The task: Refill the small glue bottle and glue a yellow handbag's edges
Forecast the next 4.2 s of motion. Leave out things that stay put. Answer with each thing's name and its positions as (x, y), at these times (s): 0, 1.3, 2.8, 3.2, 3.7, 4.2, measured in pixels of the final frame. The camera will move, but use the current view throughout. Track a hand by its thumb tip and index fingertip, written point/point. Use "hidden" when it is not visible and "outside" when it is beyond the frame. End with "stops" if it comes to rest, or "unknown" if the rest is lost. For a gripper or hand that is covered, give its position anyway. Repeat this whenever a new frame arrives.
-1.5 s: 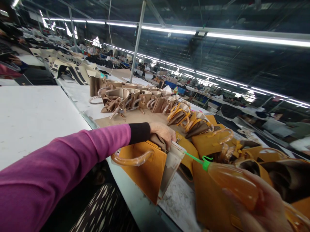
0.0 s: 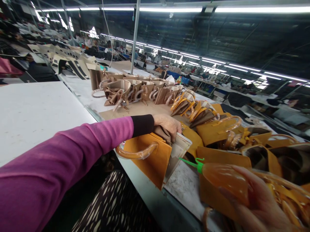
small glue bottle with green nozzle: (223, 180) (198, 195) (186, 167) (185, 170) (184, 169) (186, 173)
yellow handbag with wrapped handles: (154, 155) hidden (140, 156) (139, 157) stops
right hand: (225, 188)/(231, 169) (198, 200)/(200, 186) (186, 165)/(193, 161) (186, 169)/(192, 164) (185, 168)/(191, 164) (186, 171)/(191, 167)

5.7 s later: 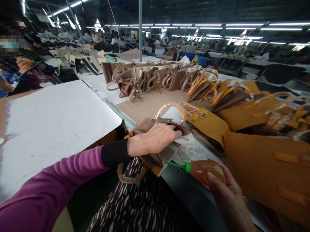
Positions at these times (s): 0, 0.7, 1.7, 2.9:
small glue bottle with green nozzle: (204, 173) (206, 180) (205, 187) (209, 191)
right hand: (208, 170)/(210, 161) (209, 179)/(212, 166) (208, 183)/(204, 173) (211, 191)/(218, 180)

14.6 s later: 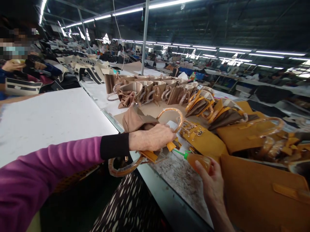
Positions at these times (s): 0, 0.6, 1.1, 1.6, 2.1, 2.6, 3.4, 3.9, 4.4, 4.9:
small glue bottle with green nozzle: (198, 162) (194, 164) (193, 166) (193, 170) (192, 172) (189, 177) (186, 184) (188, 190) stops
yellow handbag with wrapped handles: (150, 137) (147, 141) (145, 143) (144, 146) stops
left hand: (163, 141)/(169, 142) (163, 144)/(168, 145) (160, 146)/(165, 147) (159, 149)/(164, 150) (159, 151)/(164, 151) (159, 152)/(163, 152) stops
right hand: (197, 161)/(205, 157) (195, 163)/(201, 158) (194, 165)/(199, 161) (195, 168)/(197, 163) (193, 169)/(194, 165) (191, 173)/(192, 166) (187, 182)/(190, 170) (191, 187)/(191, 178) (188, 188)/(186, 180) (188, 186)/(186, 180)

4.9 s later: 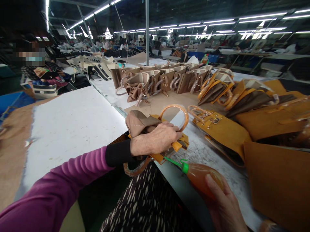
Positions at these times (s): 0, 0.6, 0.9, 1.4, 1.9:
small glue bottle with green nozzle: (203, 179) (208, 180) (209, 178) (208, 179) (206, 170)
right hand: (206, 173)/(203, 168) (211, 178)/(216, 169) (211, 178)/(216, 168) (207, 177)/(215, 167) (201, 169)/(212, 161)

